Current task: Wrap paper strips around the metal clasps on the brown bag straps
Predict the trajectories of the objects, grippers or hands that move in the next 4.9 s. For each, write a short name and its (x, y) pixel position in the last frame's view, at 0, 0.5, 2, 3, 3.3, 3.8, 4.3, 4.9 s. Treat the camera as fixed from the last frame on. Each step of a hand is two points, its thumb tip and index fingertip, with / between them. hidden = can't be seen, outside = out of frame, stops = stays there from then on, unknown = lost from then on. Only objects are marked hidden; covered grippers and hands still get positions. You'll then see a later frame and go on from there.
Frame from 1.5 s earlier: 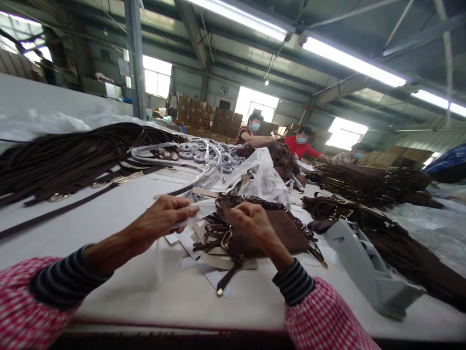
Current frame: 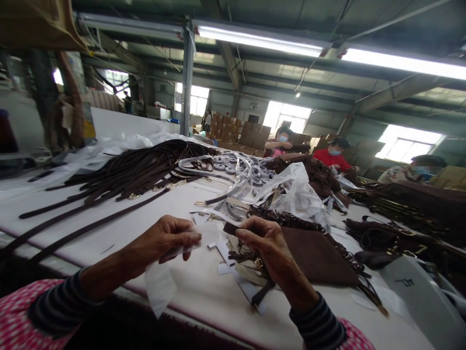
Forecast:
brown wrist strap with gold clasp: (236, 231) (235, 236) (236, 258) (237, 249) (232, 245) (233, 225) (238, 240) (239, 252)
long translucent white paper sleeve: (175, 258) (181, 260) (225, 258) (227, 248) (226, 241) (235, 224) (243, 240) (243, 252)
left hand: (204, 236)/(191, 251) (209, 241)/(199, 252) (227, 253)/(217, 258) (248, 245)/(240, 254) (227, 251)/(231, 245) (255, 238)/(251, 242) (270, 248)/(262, 254) (271, 257)/(263, 267)
right hand: (238, 232)/(242, 238) (237, 239)/(241, 244) (241, 261)/(242, 263) (245, 259)/(245, 245) (246, 257)/(246, 244) (264, 237)/(265, 228) (276, 244)/(275, 246) (286, 254)/(280, 259)

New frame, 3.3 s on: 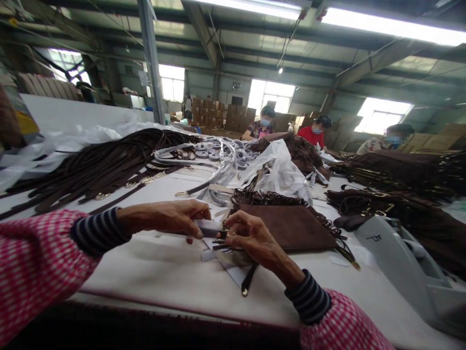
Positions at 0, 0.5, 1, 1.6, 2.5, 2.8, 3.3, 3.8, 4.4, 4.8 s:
brown wrist strap with gold clasp: (210, 232) (205, 211) (213, 227) (214, 238) (219, 244) (206, 239) (195, 242) (215, 241) (235, 237) (235, 234)
long translucent white paper sleeve: (204, 228) (209, 210) (219, 225) (220, 237) (223, 240) (214, 236) (208, 237) (227, 237) (240, 235) (243, 234)
left hand: (204, 239)/(210, 232) (230, 222)/(228, 226) (248, 229)/(240, 236) (250, 238)/(243, 248) (256, 240)/(247, 249) (239, 236)/(226, 243) (223, 241)/(212, 247) (232, 242)/(223, 245) (239, 242)/(232, 243) (247, 240)/(240, 240)
right hand: (225, 241)/(226, 228) (240, 220)/(241, 210) (253, 224)/(254, 226) (264, 232)/(260, 238) (260, 241)/(262, 255) (253, 239)/(252, 241) (247, 249)/(245, 246) (252, 245)/(247, 244) stops

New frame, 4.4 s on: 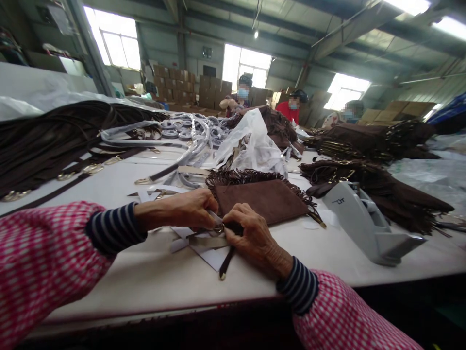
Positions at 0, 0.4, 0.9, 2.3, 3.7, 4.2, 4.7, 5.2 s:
brown wrist strap with gold clasp: (208, 222) (207, 218) (209, 214) (198, 223) (183, 222) (173, 230) (177, 230) (184, 228)
long translucent white paper sleeve: (213, 219) (216, 216) (215, 214) (213, 212) (208, 216) (186, 228) (183, 228) (187, 227)
left hand: (213, 226)/(204, 229) (221, 223)/(213, 223) (225, 225)/(219, 221) (224, 216)/(212, 223) (210, 219)/(201, 222) (192, 223)/(176, 229) (188, 219)/(176, 229) (177, 229)/(185, 230)
right hand: (227, 229)/(224, 227) (228, 230)/(224, 226) (230, 231)/(228, 215) (228, 218)/(228, 221) (208, 222)/(210, 217) (196, 225)/(200, 228) (195, 220)/(204, 226) (200, 231)/(202, 233)

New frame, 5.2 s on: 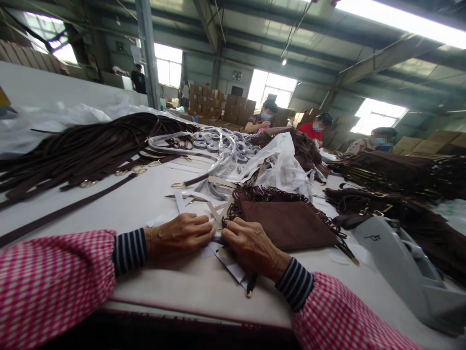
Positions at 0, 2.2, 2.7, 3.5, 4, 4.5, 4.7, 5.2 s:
brown wrist strap with gold clasp: (213, 236) hidden hidden (196, 278) (200, 281) (198, 286) (198, 285) (203, 286)
long translucent white paper sleeve: (216, 235) hidden hidden (221, 257) (223, 258) (222, 256) (224, 254) (230, 252)
piece of clear tape: hidden outside outside (265, 256) (234, 254) (232, 252) (233, 250) (237, 248)
right hand: (226, 242)/(227, 244) outside outside (279, 257)/(286, 273) (227, 246)/(238, 262) (229, 259)/(233, 260) (230, 253)/(232, 252) (231, 246)/(234, 267)

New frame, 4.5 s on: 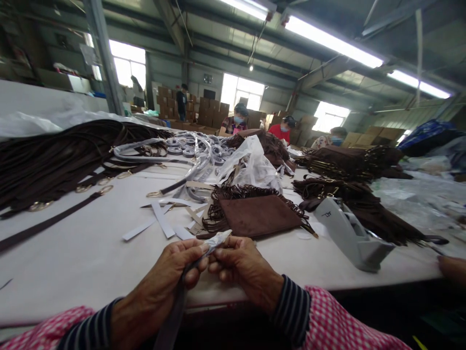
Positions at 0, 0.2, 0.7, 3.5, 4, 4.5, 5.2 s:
brown fringed bag: (258, 215) (258, 215) (258, 215) (260, 212) (261, 211) (261, 200) (258, 195)
left hand: (213, 246)/(208, 260) (216, 250)/(210, 263) (218, 244)/(216, 254) (256, 238)/(260, 240) (253, 233)/(265, 232) (253, 204)/(252, 210) (246, 199)/(244, 203)
right hand: (210, 251)/(215, 253) (210, 246)/(214, 245) (212, 240)/(216, 259) (337, 233)/(336, 237) (335, 217)/(329, 214) (315, 237)/(314, 240) (317, 234)/(315, 236)

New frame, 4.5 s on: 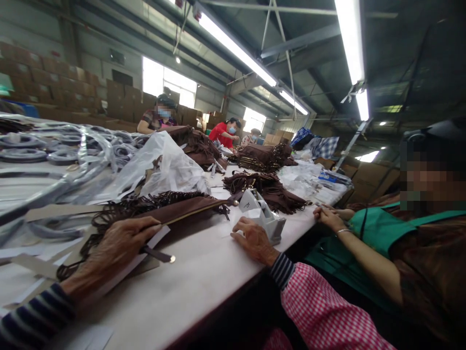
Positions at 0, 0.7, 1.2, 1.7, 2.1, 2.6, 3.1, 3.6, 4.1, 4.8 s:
brown fringed bag: (171, 212) (169, 205) (170, 211) (165, 218) (159, 227) stops
small white tissue paper strip: (227, 233) (227, 233) (232, 203) (226, 196) hidden hidden outside outside outside (75, 276)
left hand: (158, 220)/(161, 226) (149, 216)/(151, 220) (153, 231)/(162, 232) unknown
right hand: (235, 233)/(236, 235) (239, 228)/(237, 230) (230, 211)/(232, 207) (237, 198)/(239, 199) (174, 257)/(179, 232) (109, 273)/(122, 273) (149, 260)/(154, 263) (157, 271)/(158, 274) (139, 269)/(148, 263) (144, 264)/(157, 253)

